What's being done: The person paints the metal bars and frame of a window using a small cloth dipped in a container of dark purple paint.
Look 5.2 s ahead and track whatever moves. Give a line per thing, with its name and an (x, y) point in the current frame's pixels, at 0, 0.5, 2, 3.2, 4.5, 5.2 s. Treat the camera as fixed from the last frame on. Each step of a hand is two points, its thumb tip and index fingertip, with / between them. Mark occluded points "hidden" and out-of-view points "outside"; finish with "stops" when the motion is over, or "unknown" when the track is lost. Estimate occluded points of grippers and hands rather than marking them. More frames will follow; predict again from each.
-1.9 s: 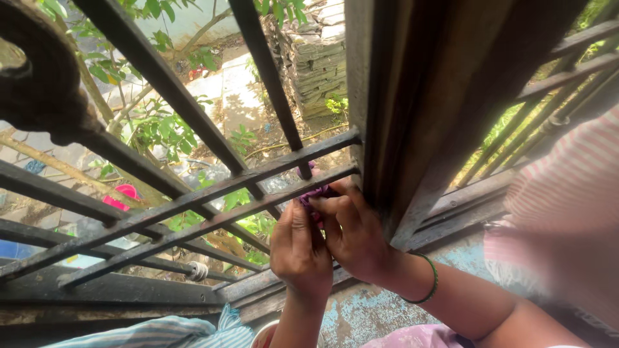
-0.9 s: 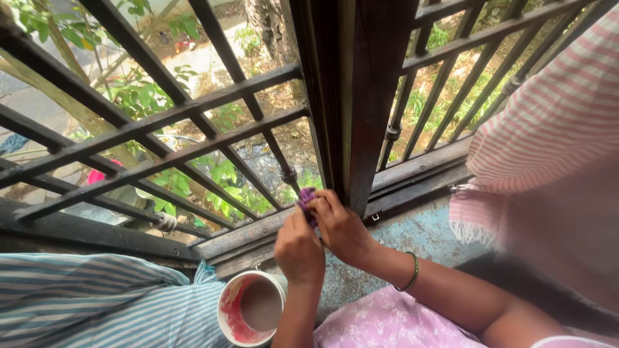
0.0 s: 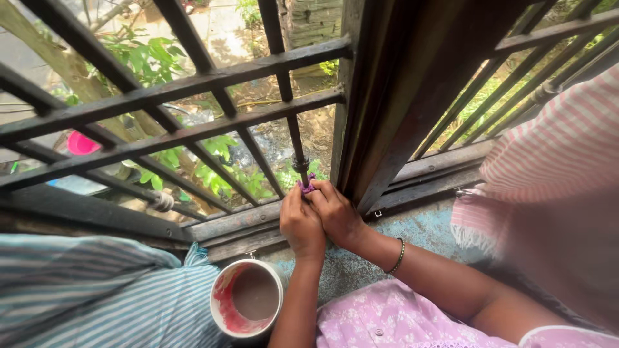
small purple cloth: (308, 187) (274, 178) (241, 192) (255, 205) (212, 205) (278, 214)
left hand: (303, 202)/(298, 186) (276, 193)/(262, 174) (235, 206)/(228, 190) (256, 219)/(250, 213) (212, 220)/(204, 205) (248, 228)/(254, 206)
right hand: (310, 205)/(310, 194) (290, 198)/(285, 186) (255, 214)/(251, 201) (256, 223)/(258, 218) (226, 222)/(216, 209) (278, 225)/(287, 203)

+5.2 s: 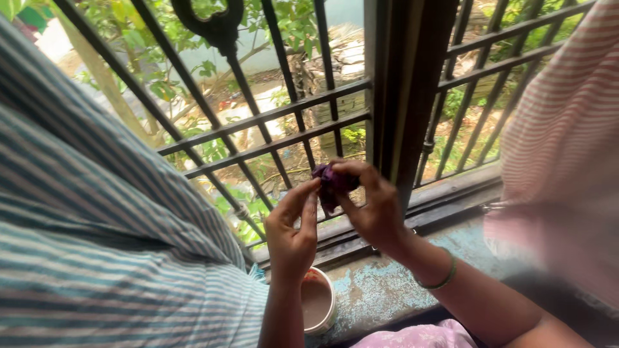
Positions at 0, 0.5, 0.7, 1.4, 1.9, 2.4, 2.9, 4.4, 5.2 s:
small purple cloth: (332, 184) (311, 130) (320, 127) (322, 124) (330, 120) (341, 118) (334, 144) (274, 156) (265, 139)
left hand: (310, 199)/(313, 183) (269, 138)/(246, 127) (273, 150)/(242, 146) (272, 156)/(250, 151) (269, 151)/(250, 146) (266, 152)/(247, 148) (263, 148)/(246, 146) (247, 156)/(230, 146) (251, 164)/(226, 157)
right hand: (332, 191)/(339, 168) (314, 133)/(310, 115) (329, 143)/(311, 122) (324, 132)/(313, 127) (348, 128)/(332, 124) (356, 130)/(341, 105) (344, 122)/(341, 102) (278, 148)/(277, 130) (243, 165)/(243, 148)

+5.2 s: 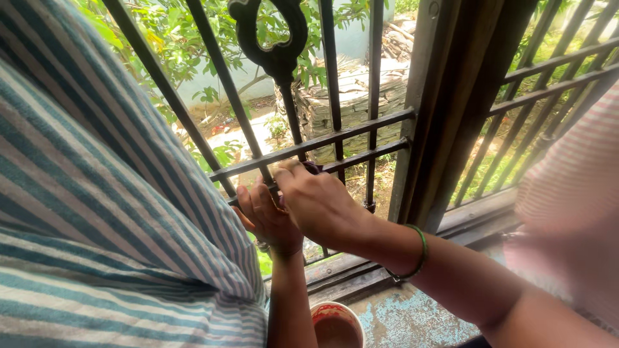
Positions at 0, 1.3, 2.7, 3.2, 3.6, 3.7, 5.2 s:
small purple cloth: (308, 169) (309, 175) (389, 127) (442, 184) (500, 153) (510, 122) (459, 113)
left hand: (286, 193)/(262, 187) (280, 198)/(264, 190) (275, 199)/(265, 190) (272, 198)/(261, 186) unknown
right hand: (286, 195)/(285, 178) (304, 182)/(295, 156) (397, 133)/(389, 100) (455, 179)/(443, 164) (518, 148)/(501, 138) (532, 121)/(523, 104) (447, 132)/(437, 111)

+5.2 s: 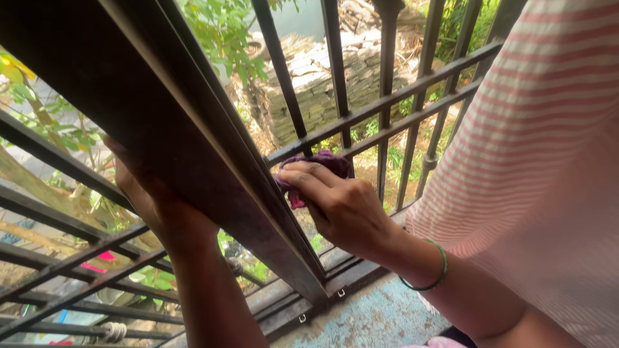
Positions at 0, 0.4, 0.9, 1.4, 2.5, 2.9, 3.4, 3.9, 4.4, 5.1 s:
small purple cloth: (314, 171) (361, 150) (348, 164) (367, 194) (393, 137) (398, 135) (383, 145) (389, 113) (402, 109) (419, 98)
left hand: (124, 164)/(169, 135) (144, 161)/(191, 137) (165, 156)/(202, 153) (165, 187)/(173, 168) unknown
right hand: (306, 195)/(285, 175) (368, 148)/(354, 133) (354, 160)/(338, 151) (379, 187)/(358, 174) (384, 151)/(376, 132) (398, 142)/(386, 128) (377, 157)/(368, 144) (376, 125)/(366, 116) (380, 122)/(372, 113) (419, 92)/(411, 87)

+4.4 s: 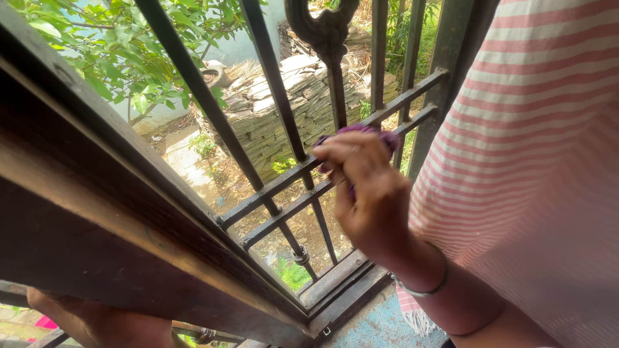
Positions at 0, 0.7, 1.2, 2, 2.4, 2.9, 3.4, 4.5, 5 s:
small purple cloth: (355, 140) (370, 126) (356, 130) (384, 139) (394, 120) (365, 138) (335, 164) (265, 213) (294, 219)
right hand: (335, 155)/(324, 147) (370, 120)/(361, 115) (360, 124)/(353, 124) (384, 138)/(381, 124) (380, 131)/(381, 120) (352, 149)/(352, 138) (322, 183)/(319, 166) (269, 249)/(248, 242) (302, 232)/(300, 225)

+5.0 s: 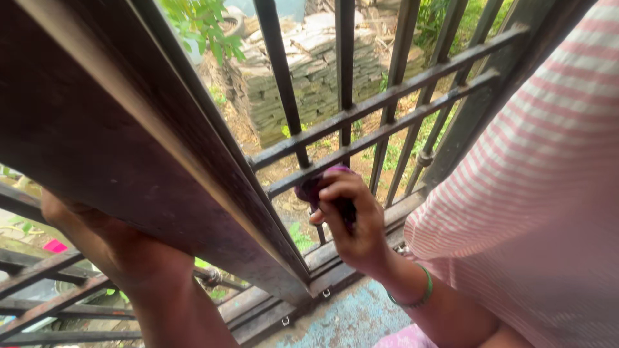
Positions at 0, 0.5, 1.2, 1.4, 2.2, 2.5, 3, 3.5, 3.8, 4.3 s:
small purple cloth: (321, 188) (343, 195) (368, 209) (384, 179) (373, 166) (368, 187) (364, 225) (420, 180) (397, 152) (388, 159)
left hand: (83, 189)/(138, 157) (133, 221)/(136, 175) (296, 234)/(282, 246) (291, 244)/(284, 255) (292, 241)/(285, 250) (294, 242)/(285, 248) (294, 243)/(285, 248) (292, 251)/(281, 254) (293, 250)/(283, 254) (289, 245)/(277, 251)
right hand: (328, 202)/(327, 195) (327, 190)/(334, 186) (364, 209)/(356, 192) (406, 189)/(389, 168) (359, 158)/(364, 149) (358, 181)/(359, 168) (358, 220)/(359, 210) (414, 193)/(413, 176) (389, 138)/(389, 132) (387, 153)/(393, 143)

